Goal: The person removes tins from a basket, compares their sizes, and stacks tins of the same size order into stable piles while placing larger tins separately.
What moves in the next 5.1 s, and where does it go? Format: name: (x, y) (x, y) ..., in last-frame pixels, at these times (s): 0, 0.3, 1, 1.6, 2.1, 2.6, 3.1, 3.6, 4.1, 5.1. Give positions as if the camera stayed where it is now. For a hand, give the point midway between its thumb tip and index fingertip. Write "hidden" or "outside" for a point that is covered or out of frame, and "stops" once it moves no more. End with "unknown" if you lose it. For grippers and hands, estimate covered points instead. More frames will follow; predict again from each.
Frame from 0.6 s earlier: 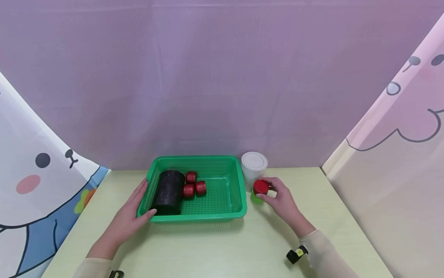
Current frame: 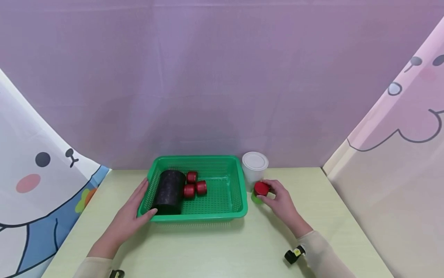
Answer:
right hand: (259, 189) (258, 190) (258, 190) (259, 190) (260, 185) (246, 178) (221, 175) (206, 177) (200, 180) (198, 188)

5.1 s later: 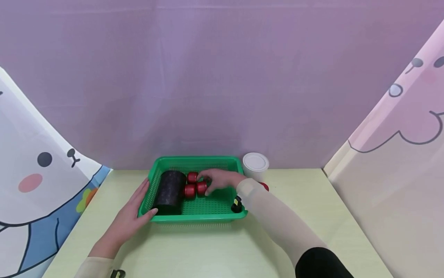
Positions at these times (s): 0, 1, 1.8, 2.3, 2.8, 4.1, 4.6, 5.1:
small red tin: (202, 188) (203, 187) (203, 181) (203, 174) (204, 170) (232, 178) (248, 180) (257, 184)
right hand: (199, 188) (201, 188) (200, 181) (200, 171) (201, 168) (227, 177) (244, 180) (254, 183)

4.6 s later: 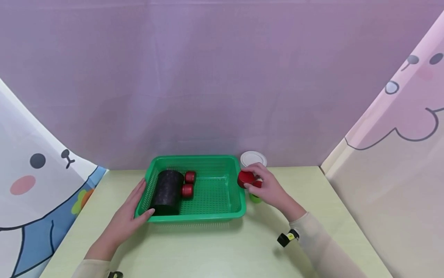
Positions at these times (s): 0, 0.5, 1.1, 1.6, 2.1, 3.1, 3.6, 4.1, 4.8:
small red tin: (246, 179) (255, 183) (262, 183) stops
right hand: (242, 179) (252, 182) (259, 183) (259, 183) (258, 183) (257, 181) (238, 182) (209, 183) (191, 181)

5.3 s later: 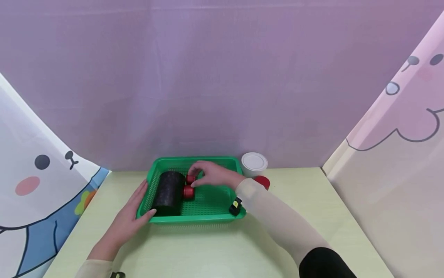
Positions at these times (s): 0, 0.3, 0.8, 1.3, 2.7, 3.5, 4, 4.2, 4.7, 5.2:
small red tin: (189, 192) (189, 192) (189, 192) (189, 191) (190, 192) (195, 183) (196, 179) (198, 178) (207, 177) (224, 174)
right hand: (188, 180) (187, 181) (185, 186) (185, 190) (186, 194) (191, 183) (191, 178) (194, 178) (205, 178) (223, 176)

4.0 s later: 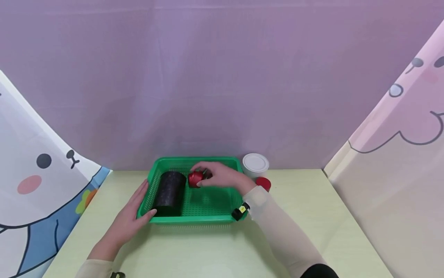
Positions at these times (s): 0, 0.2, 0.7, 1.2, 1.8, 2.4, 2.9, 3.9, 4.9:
small red tin: (196, 179) (199, 178) (208, 178) (225, 175) (250, 177) (264, 177) stops
right hand: (192, 178) (194, 178) (206, 178) (224, 177) (250, 179) (265, 178) (267, 180) stops

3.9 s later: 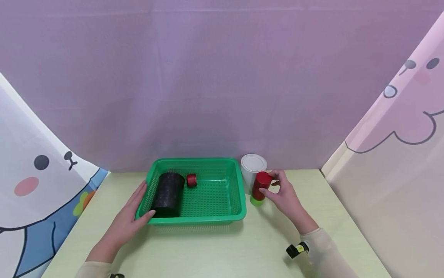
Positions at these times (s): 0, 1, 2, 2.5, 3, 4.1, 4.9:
right hand: (263, 182) (264, 182) (264, 176) (244, 176) (218, 174) (190, 167) (187, 175)

